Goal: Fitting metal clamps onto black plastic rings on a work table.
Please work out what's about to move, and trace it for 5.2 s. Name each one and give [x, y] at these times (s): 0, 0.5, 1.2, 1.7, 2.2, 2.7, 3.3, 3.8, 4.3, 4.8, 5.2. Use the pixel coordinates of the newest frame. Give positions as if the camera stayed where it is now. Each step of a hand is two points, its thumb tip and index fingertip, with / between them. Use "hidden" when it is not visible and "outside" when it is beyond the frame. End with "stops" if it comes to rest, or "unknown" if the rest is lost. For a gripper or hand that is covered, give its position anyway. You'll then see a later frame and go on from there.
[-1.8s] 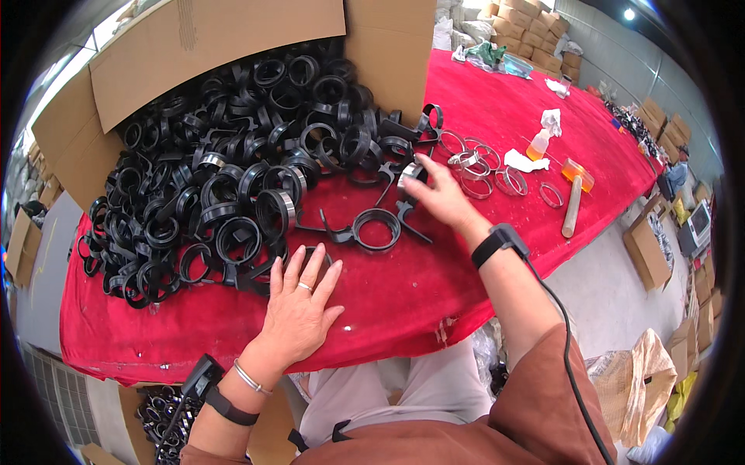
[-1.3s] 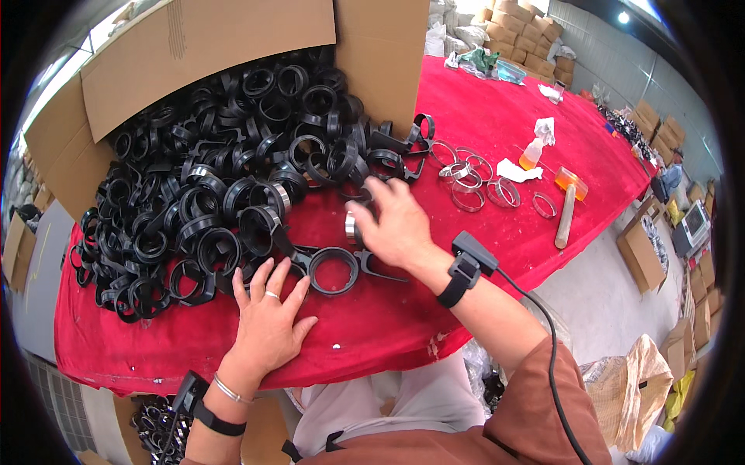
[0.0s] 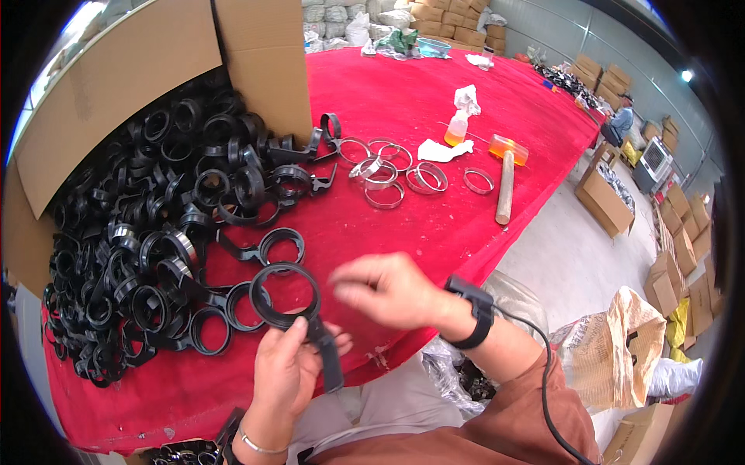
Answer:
black plastic ring: [285, 295] [357, 383] [323, 390] [316, 370] [311, 357] [313, 357] [310, 366] [287, 338] [260, 287] [251, 288] [251, 288]
black plastic ring: [291, 183] [291, 183] [291, 183] [291, 183] [291, 183] [291, 183] [291, 183] [291, 183] [305, 161] [298, 281] [314, 330]
metal ring clamp: [421, 180] [420, 179] [382, 272] [368, 300] [351, 324] [321, 361] [315, 365] [289, 336] [269, 293] [253, 292] [253, 292]
left hand: [296, 318]/[313, 311] [349, 421]/[333, 378] [299, 391]/[322, 402] [263, 367]/[293, 341] [266, 351]/[304, 356] [284, 352]/[302, 324] [306, 370]/[304, 333] [275, 342]/[280, 317] [281, 317]/[255, 262] [289, 292]/[309, 292] [299, 338]/[320, 343]
right hand: [344, 291]/[337, 282] [418, 184]/[441, 161] [372, 293]/[398, 254] [391, 307]/[359, 277] [365, 348]/[345, 291] [349, 388]/[311, 330] [338, 385]/[307, 329] [309, 273]/[309, 318] [308, 170]/[322, 160] [335, 273]/[336, 291] [462, 189]/[486, 174]

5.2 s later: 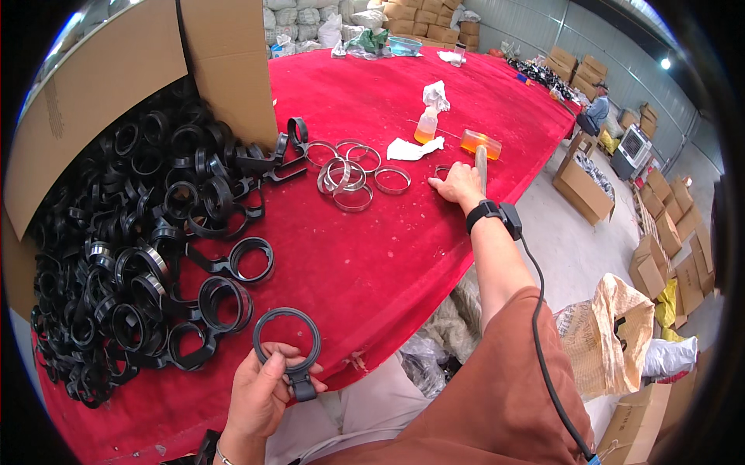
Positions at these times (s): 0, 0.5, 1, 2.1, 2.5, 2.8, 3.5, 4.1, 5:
black plastic ring: [286, 339] [296, 361] [302, 372] [283, 368] [276, 364] [277, 371] [264, 333] [277, 289] [278, 306]
black plastic ring: hidden hidden hidden hidden [208, 203] [208, 203] [208, 203] [206, 161] [326, 381]
metal ring clamp: [446, 174] [386, 229] [363, 276] [333, 268] [274, 369] [280, 372] [263, 333] [280, 291] [279, 309]
left hand: [271, 349]/[294, 351] [283, 375]/[304, 363] [288, 384]/[310, 372] [247, 374]/[284, 357] [248, 371]/[261, 341] [260, 375]/[276, 346] [280, 352]/[257, 335] [289, 325]/[257, 277] [293, 396]/[313, 389]
right hand: [433, 187]/[457, 170] [399, 244]/[382, 204] [371, 302]/[368, 240] [334, 284]/[356, 262] [300, 386]/[268, 330] [302, 392]/[269, 339] [266, 271]/[279, 286] [232, 158]/[236, 143] [385, 189]/[410, 159]

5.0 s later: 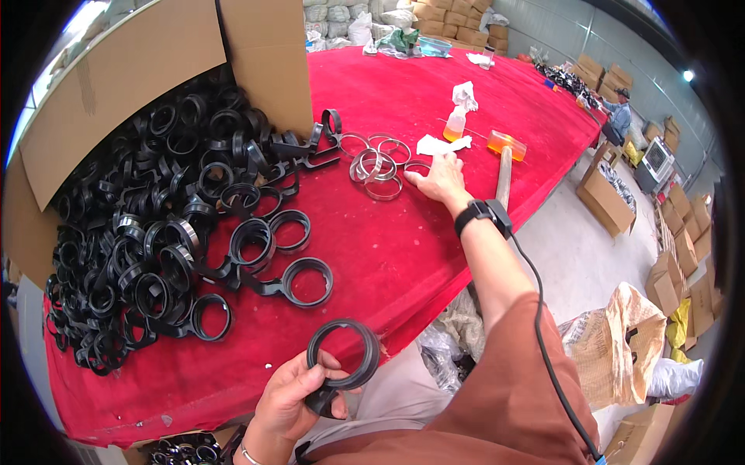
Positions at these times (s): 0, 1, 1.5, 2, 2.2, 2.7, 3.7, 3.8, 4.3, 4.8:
black plastic ring: [343, 355] [346, 354] [340, 351] [316, 335] [310, 341] [311, 347] [280, 282] [282, 280] [274, 284] [274, 284]
black plastic ring: hidden hidden hidden hidden hidden hidden [280, 109] [304, 107] [313, 326] [305, 349]
metal ring clamp: [418, 172] [378, 260] [390, 260] [335, 324] [321, 337] [315, 345] [283, 284] [284, 282] [273, 289] [273, 289]
left hand: [310, 367]/[330, 362] [301, 357]/[341, 350] [300, 355]/[332, 342] [289, 349]/[298, 319] [293, 351]/[297, 317] [284, 357]/[299, 337] [299, 322]/[271, 277] [305, 324]/[279, 281] [297, 351]/[323, 350] [292, 372]/[316, 375]
right hand: [408, 179]/[434, 152] [387, 288]/[376, 234] [404, 285]/[381, 234] [349, 348]/[327, 288] [334, 366]/[309, 306] [319, 286]/[313, 315] [297, 108]/[290, 111] [334, 104]/[321, 105] [339, 254]/[332, 256] [363, 189]/[360, 148]

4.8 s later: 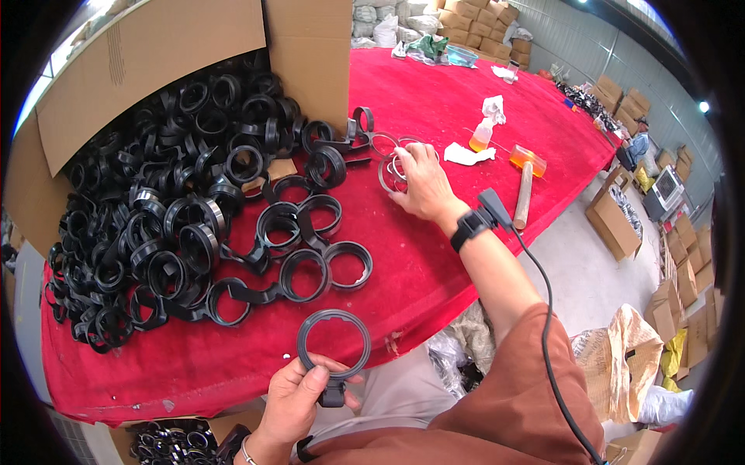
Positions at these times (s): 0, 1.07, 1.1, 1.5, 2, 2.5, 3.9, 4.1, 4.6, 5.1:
black plastic ring: [334, 343] [347, 351] [347, 352] [336, 331] [337, 340] [320, 319] [282, 240] stops
black plastic ring: [326, 166] [326, 166] [326, 166] [326, 166] [326, 166] [326, 166] [351, 348] [344, 344] [346, 346] [350, 349]
metal ring clamp: [402, 164] [415, 263] [415, 264] [360, 325] [337, 342] [315, 318] [280, 233] stops
metal ring clamp: hidden [405, 169] [405, 169] [405, 169] [405, 169] [405, 169] [399, 160] [400, 201] [417, 244] [419, 251]
left hand: [319, 366]/[341, 370] [308, 358]/[334, 335] [308, 357]/[332, 333] [306, 345]/[311, 312] [326, 356]/[314, 313] [304, 339]/[292, 303] [354, 391]/[359, 371] [340, 380]/[337, 346] [342, 379]/[331, 336] [329, 366]/[334, 337]
right hand: [396, 191]/[399, 150] [424, 284]/[410, 228] [425, 287]/[404, 233] [372, 355]/[357, 290] [348, 369]/[337, 308] [327, 265]/[332, 295] [397, 179]/[414, 144] [409, 216]/[399, 178] [411, 274]/[421, 208] [401, 250]/[440, 241]

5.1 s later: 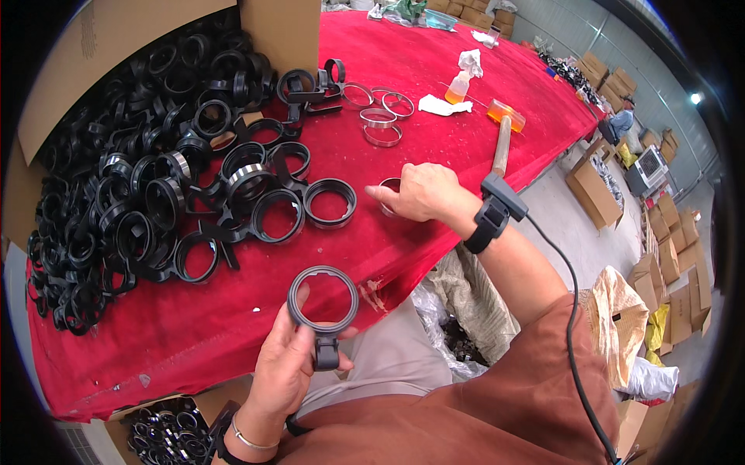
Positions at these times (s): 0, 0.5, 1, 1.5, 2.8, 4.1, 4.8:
black plastic ring: [322, 299] [314, 293] [308, 289] [327, 285] [331, 153] stops
black plastic ring: [296, 86] [296, 86] [296, 86] [296, 86] [249, 204] [300, 267] [300, 275]
metal ring clamp: [393, 196] [392, 201] [316, 288] [327, 284] [331, 152] stops
metal ring clamp: [377, 117] [377, 117] [377, 117] [377, 117] [377, 117] [356, 207] [303, 274]
left hand: [300, 319]/[306, 289] [281, 305]/[290, 270] [282, 299]/[284, 264] [316, 305]/[301, 260] [233, 222]/[297, 212] [262, 271]/[278, 245] [286, 290]/[275, 247]
right hand: [374, 197]/[415, 189] [410, 224]/[380, 179] [336, 318]/[305, 251] [348, 220]/[328, 258] [309, 180]/[316, 190] [357, 244]/[359, 164] [313, 309]/[301, 229]

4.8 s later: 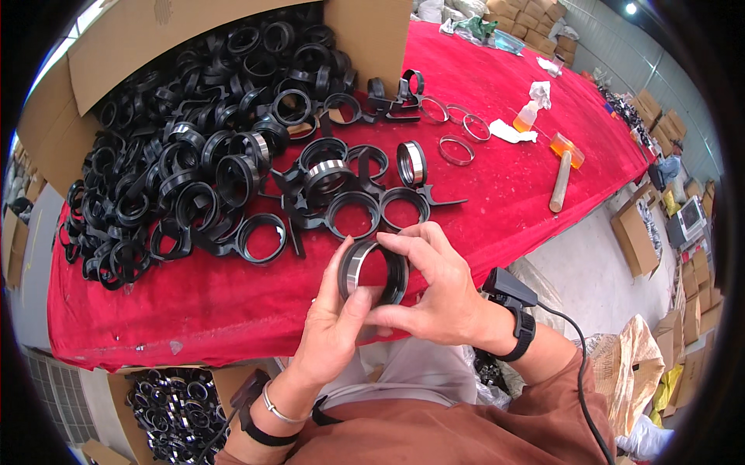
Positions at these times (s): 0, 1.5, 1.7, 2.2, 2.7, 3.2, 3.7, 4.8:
black plastic ring: [411, 163] [411, 163] [411, 163] [411, 163] [451, 170] stops
black plastic ring: [372, 273] [293, 148] stops
black plastic ring: [341, 109] [329, 81] [310, 203] [366, 253] [377, 270] [393, 283] [387, 280] [397, 280]
metal ring clamp: [413, 163] [413, 163] [413, 163] [413, 163] [448, 169] stops
metal ring clamp: [375, 272] [295, 150] stops
metal ring clamp: [455, 150] [455, 150] [455, 150] [446, 149] [480, 196] [477, 194] [477, 194] [394, 277]
left hand: [358, 284]/[348, 242] [351, 233]/[377, 235] [281, 221]/[357, 213] [354, 269]/[378, 265] [363, 283]/[379, 268] [362, 286]/[394, 277] [356, 280]/[374, 254] [385, 290]/[371, 247]
right hand: [378, 307]/[383, 229] [379, 103]/[379, 109] [390, 240]/[384, 248] [438, 161]/[463, 138] [475, 215]/[493, 176] [470, 204]/[495, 182] [463, 196]/[490, 194] [426, 237]/[412, 234]

